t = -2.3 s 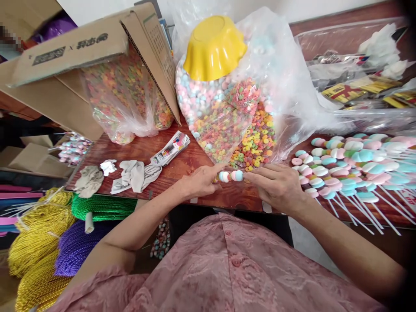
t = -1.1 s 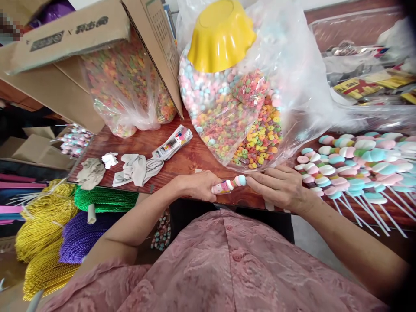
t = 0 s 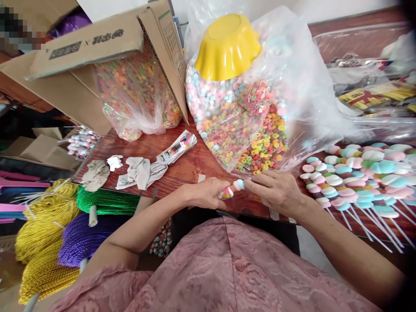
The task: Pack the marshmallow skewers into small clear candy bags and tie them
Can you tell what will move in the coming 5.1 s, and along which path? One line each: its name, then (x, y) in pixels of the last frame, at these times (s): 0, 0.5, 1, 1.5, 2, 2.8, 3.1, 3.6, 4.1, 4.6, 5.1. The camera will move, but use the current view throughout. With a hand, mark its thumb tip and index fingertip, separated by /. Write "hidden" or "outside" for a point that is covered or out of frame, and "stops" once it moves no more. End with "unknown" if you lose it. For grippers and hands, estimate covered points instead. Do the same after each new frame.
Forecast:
marshmallow skewer: (231, 190) (228, 190) (229, 184) (227, 184) (226, 185) (220, 165) (221, 167) (220, 169) (220, 169) (217, 159) (229, 167)
small clear printed candy bag: (226, 193) (226, 191) (226, 184) (225, 184) (224, 186) (212, 161) (212, 163) (213, 165) (214, 163) (212, 155) (230, 160)
left hand: (226, 208)/(229, 199) (232, 205)/(230, 198) (221, 187)/(222, 185) (223, 185)/(222, 184) (225, 187)/(222, 187) (199, 141)/(208, 150) (196, 147)/(207, 155) (197, 144)/(211, 151) (227, 153)/(224, 166) (239, 159)/(241, 164) (238, 183)/(232, 194)
right hand: (255, 184)/(246, 186) (243, 195)/(236, 196) (254, 187)/(248, 189) (243, 186)/(241, 186) (241, 188)/(238, 189) (246, 180)/(242, 179) (251, 178)/(244, 178) (251, 180)/(240, 179) (240, 182)/(233, 182) (240, 172)/(236, 164) (248, 180)/(237, 176)

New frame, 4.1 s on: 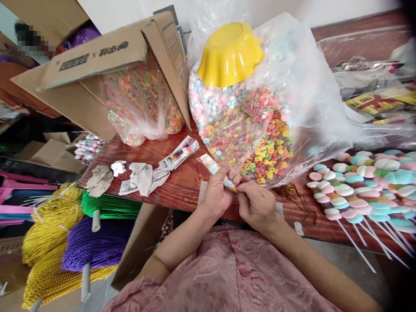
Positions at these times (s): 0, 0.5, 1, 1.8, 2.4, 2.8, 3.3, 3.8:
marshmallow skewer: (223, 178) (220, 168) (232, 176) (243, 200) (248, 211) (234, 193) (227, 190) (254, 175)
small clear printed candy bag: (216, 172) (215, 164) (233, 169) (253, 179) (250, 212) (237, 192) (231, 188) (258, 168)
gold twist tie: hidden hidden hidden hidden hidden hidden (318, 218) (256, 187)
left hand: (230, 162)/(227, 175) (242, 168)/(245, 173) (242, 194)/(235, 205) (253, 211)/(251, 222) (234, 211)/(234, 213) (221, 199)/(215, 205) (216, 200)/(213, 209) (251, 196)/(248, 204)
right hand: (244, 191)/(237, 192) (243, 182)/(239, 174) (253, 190)/(241, 186) (244, 190)/(241, 194) (249, 225)/(247, 224) (310, 207)/(304, 205) (330, 215)/(324, 217) (259, 188)/(258, 195)

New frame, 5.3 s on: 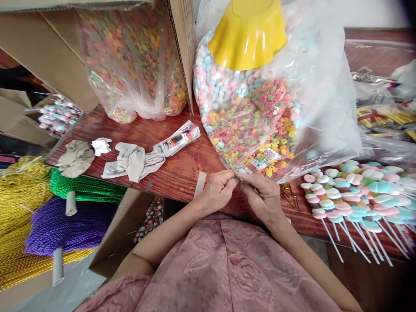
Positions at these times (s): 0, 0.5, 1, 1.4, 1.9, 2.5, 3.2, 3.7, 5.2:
marshmallow skewer: (255, 166) (266, 171) (277, 261) (279, 265) (247, 164) (233, 196) (183, 194) (161, 216) hidden
small clear printed candy bag: (261, 162) (274, 168) (288, 271) (290, 275) (248, 162) (232, 198) (183, 197) (164, 223) hidden
gold twist tie: (239, 177) (246, 180) (245, 218) (244, 223) hidden hidden hidden hidden hidden
thick stack of printed candy bags: (177, 140) (177, 140) (177, 140) (177, 140) (177, 140) (177, 140) (177, 140) (177, 140) (187, 141)
left hand: (238, 178)/(232, 189) (245, 179)/(234, 191) (244, 230)/(240, 231) (243, 228)/(234, 228) (248, 190)/(253, 195) (256, 184)/(251, 200) (183, 194)/(192, 186) (155, 208)/(163, 205) (192, 144)/(190, 126)
right hand: (243, 183)/(234, 176) (244, 182)/(249, 183) (261, 233)/(246, 231) (251, 228)/(249, 226) (258, 175)/(252, 180) (253, 170)/(247, 167) (199, 184)/(198, 186) (149, 197)/(159, 196) (205, 156)/(206, 142)

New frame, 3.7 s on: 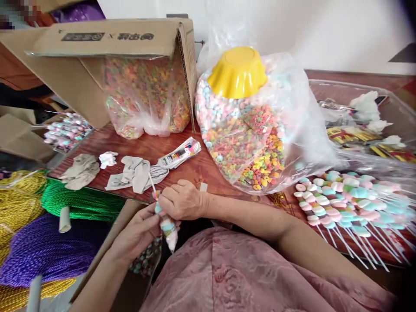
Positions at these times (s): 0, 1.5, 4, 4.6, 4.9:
thick stack of printed candy bags: (180, 154) (190, 155) (191, 152) (188, 156) (188, 156)
thin stack of printed candy bags: hidden hidden (271, 196) (257, 194) (242, 198)
left hand: (162, 215)/(168, 213) (194, 156)/(192, 141) (200, 167)/(207, 142) (255, 202)/(252, 197) (241, 199)/(237, 187)
right hand: (155, 204)/(163, 206) (206, 167)/(206, 155) (259, 205)/(288, 184) (253, 212)/(289, 189) (263, 208)/(252, 195)

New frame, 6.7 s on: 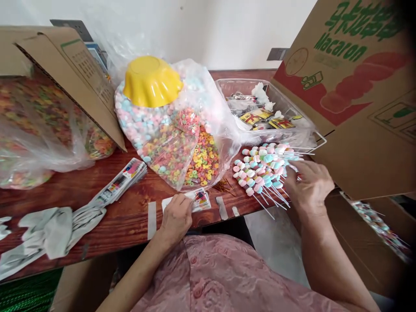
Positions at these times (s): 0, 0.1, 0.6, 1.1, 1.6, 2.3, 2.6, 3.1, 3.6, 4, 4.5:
marshmallow skewer: (288, 157) (290, 157) (281, 153) (240, 188) (225, 198) (214, 205) (205, 207) (202, 205) (198, 205) (198, 206) (196, 208)
left hand: (190, 203)/(193, 207) (190, 203)/(193, 207) (190, 207)/(192, 210) (190, 203)/(192, 207) (192, 203)/(191, 206) (193, 210)/(194, 211) (194, 211)/(194, 212) (200, 210)/(195, 201) (201, 215)/(196, 204) (202, 217)/(199, 204) (212, 225)/(205, 208)
right hand: (289, 168)/(286, 163) (296, 162)/(295, 156) (287, 153)/(289, 161) (268, 195)/(271, 190) (251, 202)/(250, 199) (250, 202)/(242, 199) (242, 204)/(232, 205) (237, 202)/(229, 202) (231, 195)/(228, 200) (228, 197)/(228, 202) (226, 202)/(225, 210)

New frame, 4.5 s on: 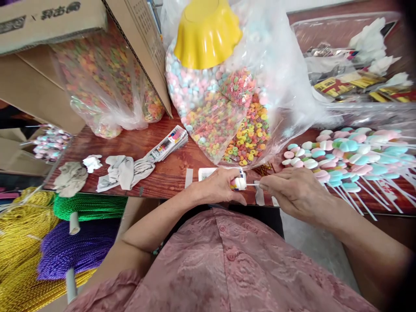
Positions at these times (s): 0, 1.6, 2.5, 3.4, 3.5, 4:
marshmallow skewer: (233, 184) (228, 180) (218, 180) (219, 189) (214, 190) (212, 210)
small clear printed candy bag: (231, 183) (225, 180) (216, 182) (218, 194) (212, 195) (209, 211)
left hand: (248, 205)/(243, 187) (229, 187)/(228, 183) (234, 175)/(239, 170) (228, 171)/(225, 182) (229, 172)/(224, 182) (234, 204)/(224, 211)
right hand: (273, 187)/(269, 195) (264, 180)/(261, 187) (244, 164)/(238, 167) (228, 168)/(226, 172) (227, 166)/(226, 171) (237, 194)/(235, 199)

